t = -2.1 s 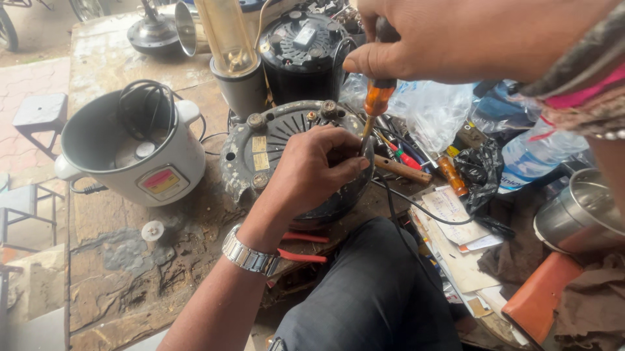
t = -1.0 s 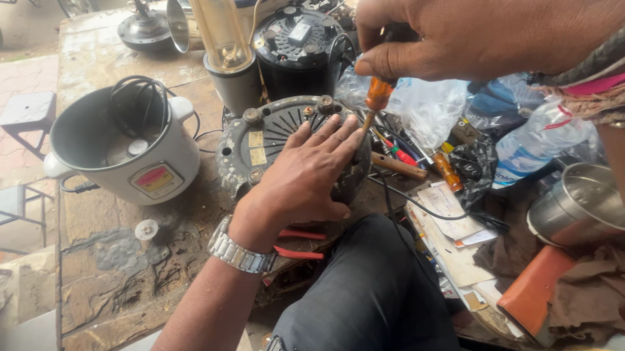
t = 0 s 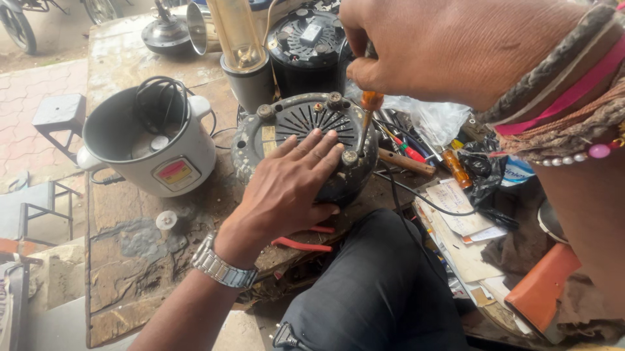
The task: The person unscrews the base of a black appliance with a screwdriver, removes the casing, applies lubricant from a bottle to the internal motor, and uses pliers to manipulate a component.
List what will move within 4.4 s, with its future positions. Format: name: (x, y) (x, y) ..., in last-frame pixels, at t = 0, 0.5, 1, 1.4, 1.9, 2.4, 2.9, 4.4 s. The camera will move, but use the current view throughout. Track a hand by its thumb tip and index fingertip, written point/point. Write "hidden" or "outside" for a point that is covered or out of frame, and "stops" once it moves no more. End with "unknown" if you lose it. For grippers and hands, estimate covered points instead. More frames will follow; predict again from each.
black mixer grinder base: (301, 151) (303, 153) (304, 153) (302, 151) (311, 154) (334, 184) (339, 205) (337, 221)
screwdriver with black and orange handle: (371, 99) (376, 100) (406, 65) (460, 165) (418, 145) (408, 132) stops
left hand: (328, 215)/(337, 143) (335, 209)/(337, 144) (330, 214)/(340, 147) (342, 203)/(335, 150) (267, 123)/(256, 113) (290, 166)/(268, 142) (307, 194)/(275, 160) (304, 205)/(269, 173)
right hand: (356, 78)/(370, 50) (365, 82)/(380, 50) (401, 78)/(394, 31) (439, 172)/(448, 157) (412, 152)/(423, 133) (378, 226)/(405, 169) (382, 253)/(415, 190) (373, 282)/(415, 214)

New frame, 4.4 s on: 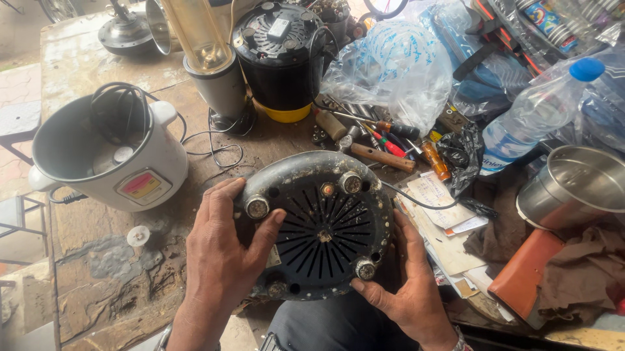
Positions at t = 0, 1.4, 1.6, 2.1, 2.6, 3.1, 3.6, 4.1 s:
black mixer grinder base: (314, 226) (259, 193) (288, 165) (290, 175) (292, 176) (379, 158) (390, 153) (374, 159)
left hand: (278, 213)/(238, 182) (272, 119)/(269, 111) (242, 97)/(253, 91) (243, 187)/(258, 178) (250, 193)/(259, 189) (258, 179)/(261, 179) (270, 164)/(273, 157) (307, 212)/(316, 188)
right hand: (356, 285)/(395, 211) (330, 173)/(312, 186) (355, 154)/(347, 152) (273, 164)/(276, 116) (271, 174)/(285, 136) (456, 114)/(449, 145) (470, 116)/(457, 137) (453, 125)/(450, 137)

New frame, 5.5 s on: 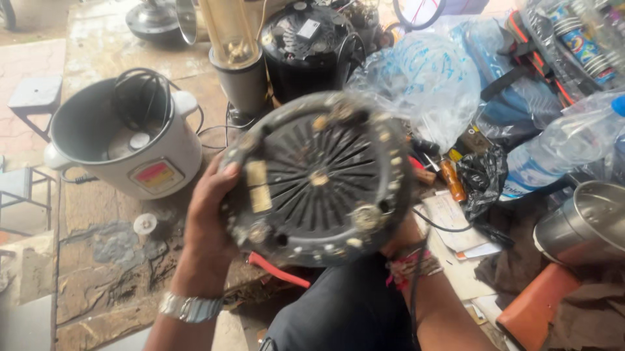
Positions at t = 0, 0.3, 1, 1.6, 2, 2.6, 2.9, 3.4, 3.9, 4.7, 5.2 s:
black mixer grinder base: (314, 180) (276, 214) (316, 184) (326, 189) (346, 227) (342, 231) (344, 232) (343, 234) (336, 231) (332, 236) (331, 231)
small metal screw: hidden hidden hidden (396, 142) (425, 180) (431, 188) (432, 192) (437, 192) (408, 196) hidden hidden
left hand: (228, 169)/(247, 143) (199, 196)/(212, 166) (227, 176)/(238, 151) (275, 171)/(272, 146) (280, 203)/(288, 174) (265, 199)/(291, 174) (263, 198)/(294, 177) (287, 225)/(285, 181) (278, 227)/(275, 183) (293, 235)/(284, 180) (295, 231)/(285, 176)
right hand: (368, 164)/(350, 169) (345, 191)/(345, 196) (384, 157)/(384, 151) (397, 136)/(399, 133) (430, 191)/(434, 174) (436, 201)/(440, 181) (438, 206)/(443, 183) (434, 204)/(439, 189) (409, 207)/(416, 181) (423, 171)/(432, 164) (423, 156)/(426, 137)

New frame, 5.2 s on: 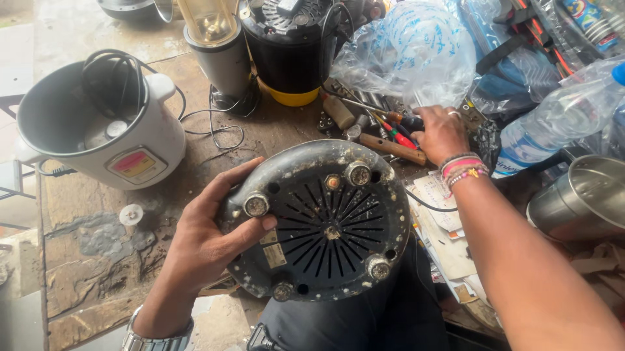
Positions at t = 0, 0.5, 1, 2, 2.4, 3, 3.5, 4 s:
screwdriver with black and orange handle: (394, 116) (479, 121) (490, 249) (512, 267) (457, 285) (480, 303) (476, 271) (489, 263)
right hand: (414, 135)/(417, 114) (490, 147)/(522, 128) (516, 255)/(585, 222) (507, 244)/outside (448, 279)/(495, 253) (458, 280)/(508, 212) (449, 280)/(496, 215) (462, 257)/(525, 192)

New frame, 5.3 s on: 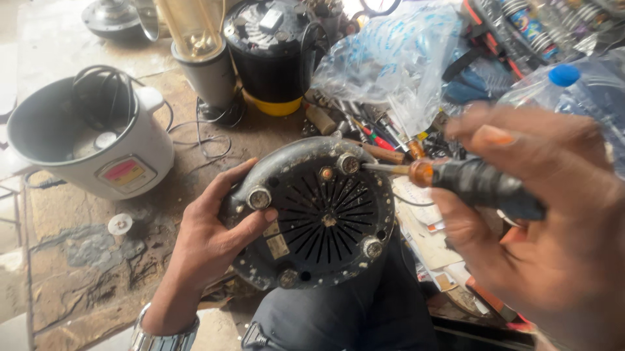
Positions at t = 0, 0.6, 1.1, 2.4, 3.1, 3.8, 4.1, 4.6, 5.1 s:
screwdriver with black and orange handle: (426, 174) (425, 183) (425, 178) (431, 177) (426, 178) (415, 181) (420, 180) stops
right hand: (446, 212)/(464, 137) (443, 214)/(471, 147) (446, 217)/(478, 146) (456, 217)/(477, 150) (454, 211)/(483, 146) (440, 214)/(451, 148) (448, 215)/(474, 145) (443, 205)/(479, 126) (443, 211)/(456, 146)

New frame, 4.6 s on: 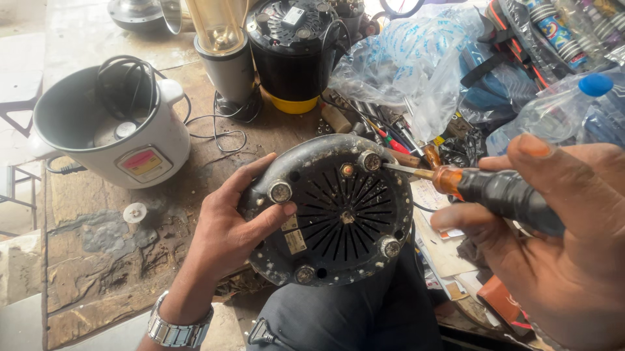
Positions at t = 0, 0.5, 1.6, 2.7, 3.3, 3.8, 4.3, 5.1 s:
black mixer grinder base: (328, 211) (329, 208) (325, 207) (306, 154) (307, 172) (307, 155) (320, 155) (320, 155)
screwdriver with black and orange handle: (449, 179) (451, 178) (436, 162) (351, 16) (356, 29) (346, 37) (364, 34) (380, 36)
left hand: (294, 210)/(275, 158) (292, 209)/(274, 157) (288, 205)/(272, 158) (260, 124)/(265, 116) (260, 139)/(261, 124) (243, 130)/(254, 124) (186, 196)/(187, 189) (229, 190)/(226, 184)
right hand: (467, 206)/(516, 126) (467, 212)/(488, 145) (442, 176)/(464, 117) outside outside outside outside outside

